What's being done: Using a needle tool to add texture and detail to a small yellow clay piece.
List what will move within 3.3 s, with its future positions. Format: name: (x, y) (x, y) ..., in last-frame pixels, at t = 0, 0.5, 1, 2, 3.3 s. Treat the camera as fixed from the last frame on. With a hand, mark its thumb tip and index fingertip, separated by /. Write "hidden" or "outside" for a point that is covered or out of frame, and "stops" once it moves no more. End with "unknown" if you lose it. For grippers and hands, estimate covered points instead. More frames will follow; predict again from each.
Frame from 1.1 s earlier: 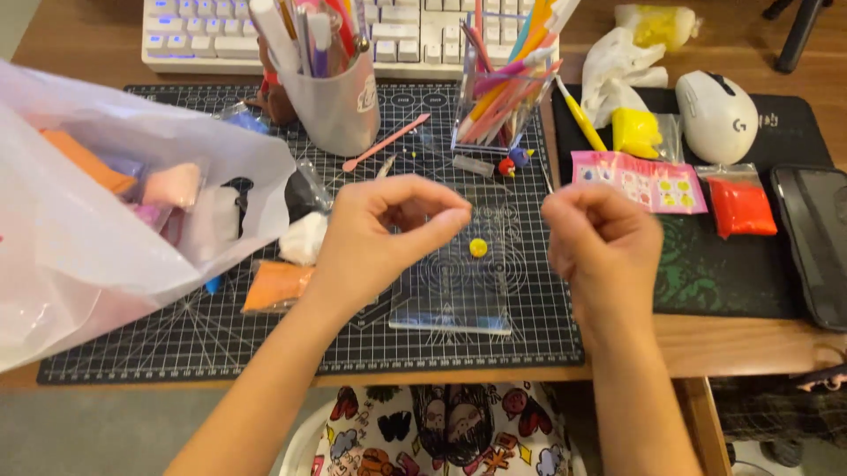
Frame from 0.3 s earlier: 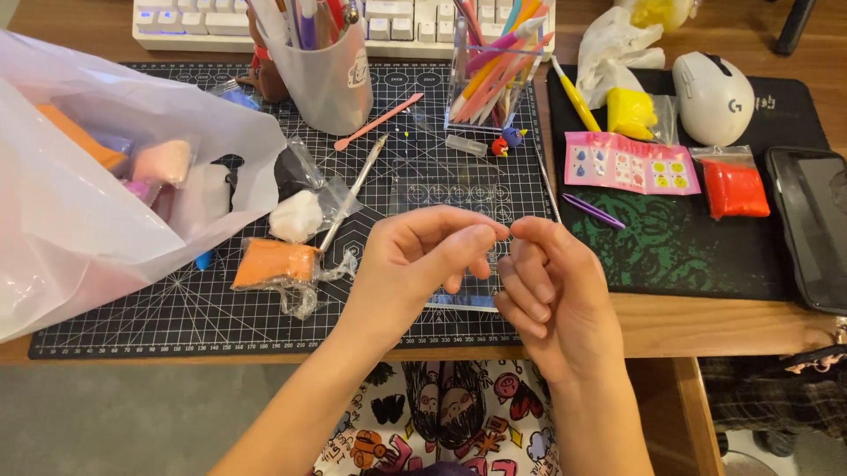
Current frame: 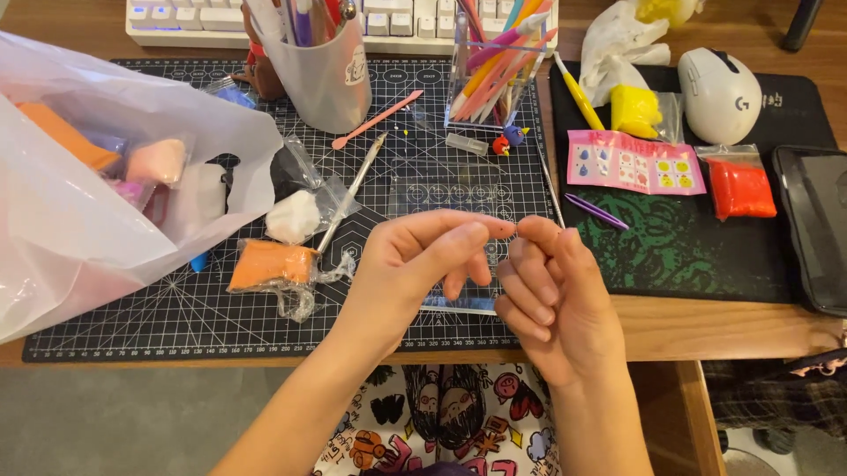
tiny black clay bit: (513, 237) (571, 255) (548, 245) (526, 245) (553, 119)
left hand: (480, 229)/(510, 233) (497, 242)/(556, 256) (480, 238)/(542, 244) (471, 236)/(527, 245) (517, 136)/(549, 111)
right hand: (568, 232)/(518, 226) (580, 256)/(534, 255) (555, 246)/(533, 257) (532, 244)/(519, 240) (563, 116)/(569, 123)

